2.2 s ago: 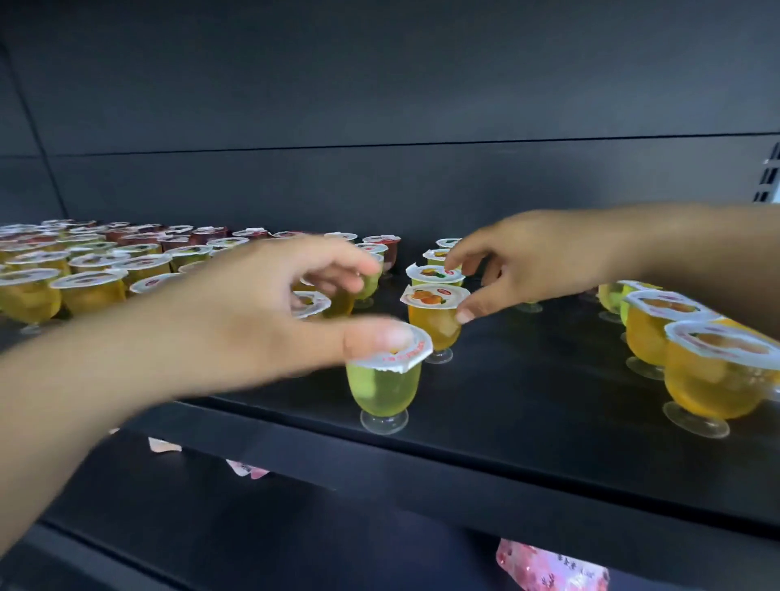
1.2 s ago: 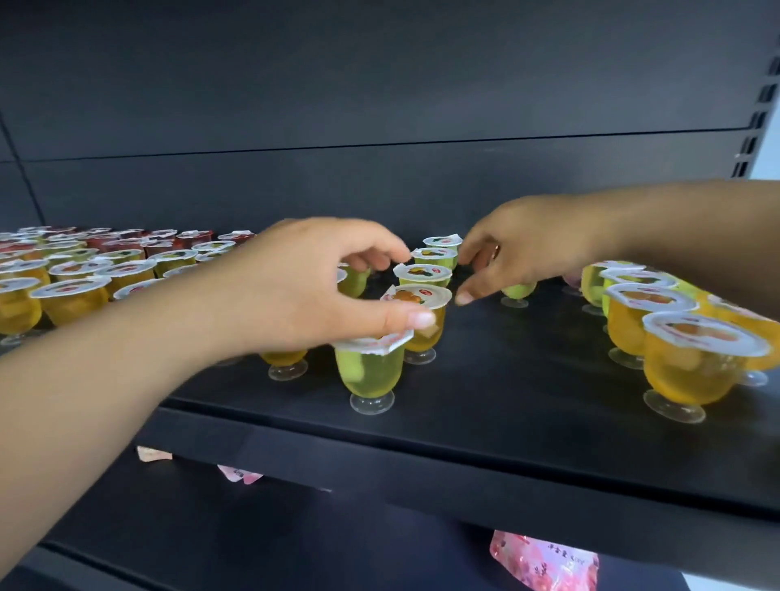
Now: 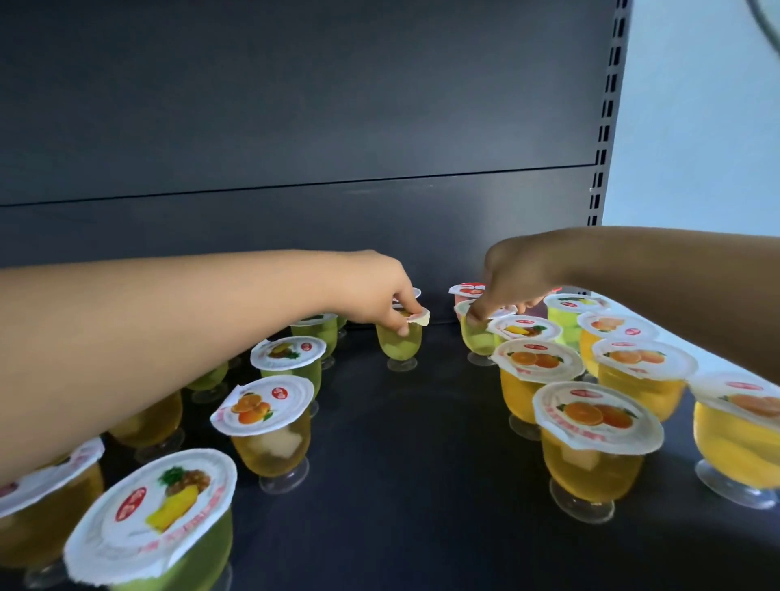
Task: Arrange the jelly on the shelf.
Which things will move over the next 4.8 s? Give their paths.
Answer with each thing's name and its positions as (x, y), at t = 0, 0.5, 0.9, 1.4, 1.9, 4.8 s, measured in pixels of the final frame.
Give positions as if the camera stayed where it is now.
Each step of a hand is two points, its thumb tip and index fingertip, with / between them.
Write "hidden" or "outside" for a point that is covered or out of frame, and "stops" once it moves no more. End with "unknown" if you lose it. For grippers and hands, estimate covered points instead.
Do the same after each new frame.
green pineapple jelly cup: (401, 336) (379, 331) (379, 331) (384, 325) (389, 325) (390, 319)
green pineapple jelly cup: (483, 333) (416, 357) (398, 371) (390, 363) stops
pink jelly cup: (413, 296) (396, 299) (413, 297) (397, 296) stops
orange jelly cup: (592, 448) (592, 448) (592, 448) (592, 448) (592, 448) (459, 507)
left hand: (416, 323)/(427, 306) (397, 284)/(381, 282) (407, 300)/(391, 300) (408, 284)/(380, 281) (344, 313)/(344, 304) unknown
right hand: (460, 317)/(501, 314) (395, 350)/(434, 335) (382, 367)/(414, 347) (388, 314)/(412, 314) (364, 321)/(402, 314) (433, 541)/(437, 445)

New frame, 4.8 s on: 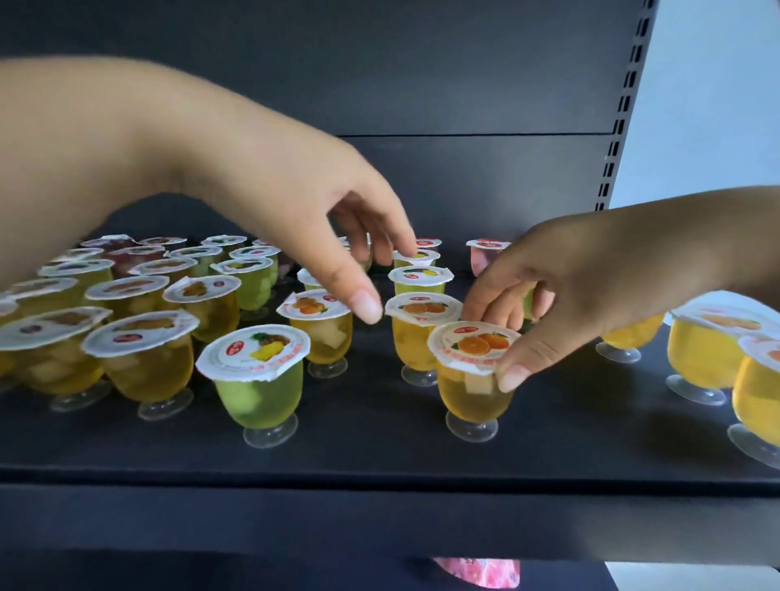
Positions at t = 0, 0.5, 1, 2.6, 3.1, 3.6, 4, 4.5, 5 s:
green pineapple jelly cup: (260, 384) (282, 382) (305, 380) (288, 376) (267, 376) stops
orange jelly cup: (474, 378) (458, 384) (437, 393) (418, 372) (403, 376) stops
pink jelly cup: (486, 256) (486, 256) (486, 256) (486, 256) (486, 256) (486, 256) (487, 259) (480, 255) (488, 234)
green pineapple jelly cup: (522, 281) (522, 281) (522, 281) (522, 281) (522, 281) (529, 291) (524, 293) (507, 281) (483, 271)

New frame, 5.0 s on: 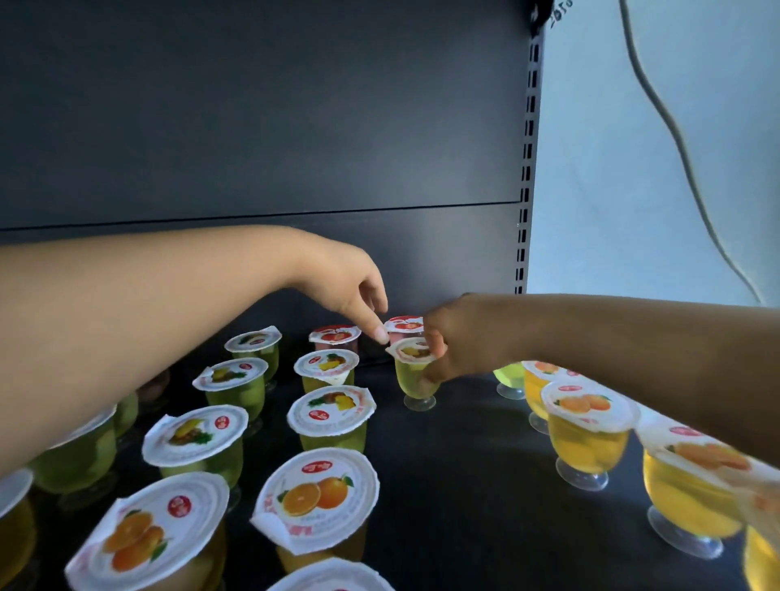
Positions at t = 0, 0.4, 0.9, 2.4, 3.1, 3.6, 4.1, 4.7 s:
orange jelly cup: (545, 388) (545, 388) (525, 408) (434, 417) (438, 399) stops
orange jelly cup: (587, 431) (587, 431) (587, 431) (490, 504) (478, 474) stops
orange jelly cup: (692, 485) (692, 485) (692, 485) (692, 485) (668, 470) outside outside outside
orange jelly cup: (763, 542) (763, 542) (763, 542) (763, 542) outside (711, 505) (627, 466) (587, 435)
left hand: (392, 339)/(389, 314) (436, 372)/(428, 342) (415, 365)/(413, 323) (468, 406)/(459, 369) (708, 512)/(737, 429) outside unknown
right hand: (411, 375)/(437, 362) (492, 363)/(550, 364) (478, 375)/(533, 370) (499, 542)/(469, 426) outside/(765, 518) (748, 558)/(721, 500) (639, 484)/(636, 459) (544, 333)/(567, 340)

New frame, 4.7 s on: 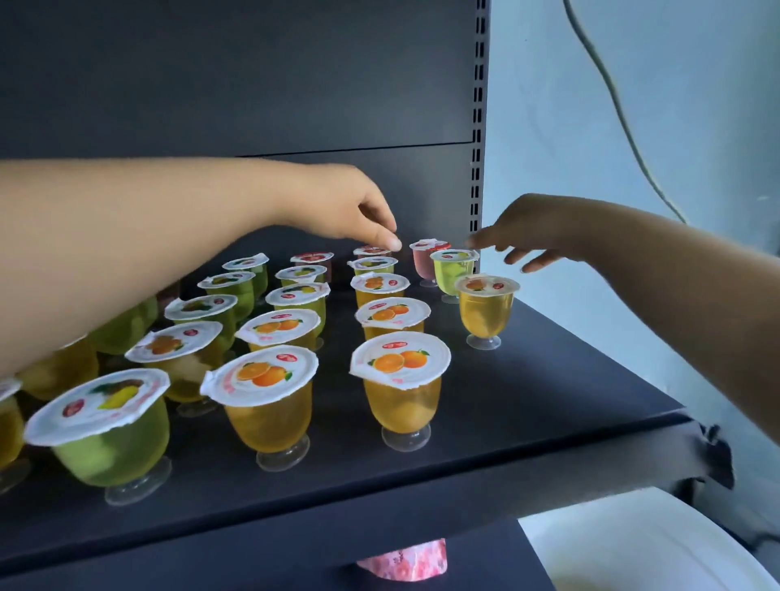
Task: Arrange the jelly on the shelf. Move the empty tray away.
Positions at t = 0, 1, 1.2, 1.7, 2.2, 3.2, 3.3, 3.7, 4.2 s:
left hand: (409, 245)/(403, 235) (422, 256)/(438, 237) (433, 234)/(444, 221) (455, 269)/(478, 256) (444, 214)/(447, 211) unknown
right hand: (459, 237)/(480, 245) (448, 227)/(463, 258) (474, 264)/(470, 278) (463, 310)/(470, 275) (455, 252)/(487, 268) unknown

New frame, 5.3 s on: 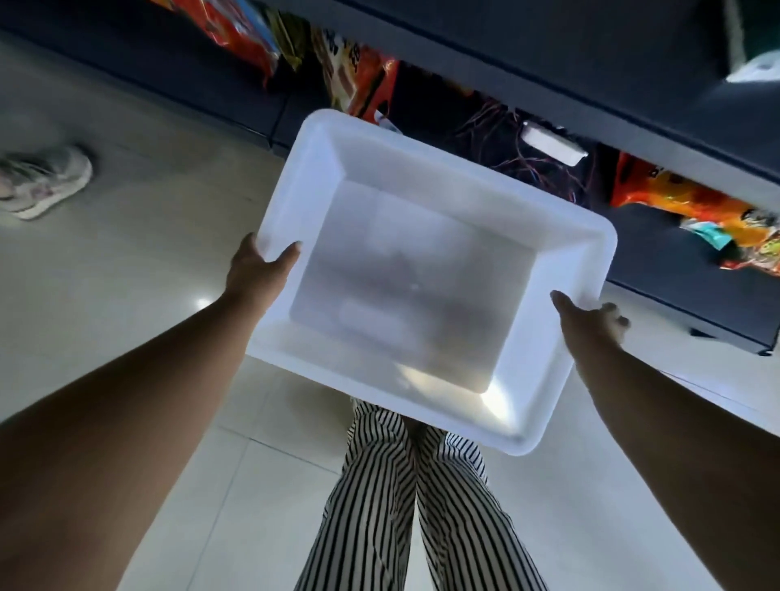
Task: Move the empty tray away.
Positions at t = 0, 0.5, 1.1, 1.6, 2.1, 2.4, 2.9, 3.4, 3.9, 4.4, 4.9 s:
white plastic tray: (420, 283) (402, 322) hidden hidden hidden hidden hidden hidden hidden hidden outside
left hand: (296, 238)/(262, 232) (194, 248)/(198, 311) outside outside outside outside outside unknown
right hand: (556, 293)/(595, 311) (615, 288)/(604, 333) (406, 505)/(443, 424) outside outside outside unknown

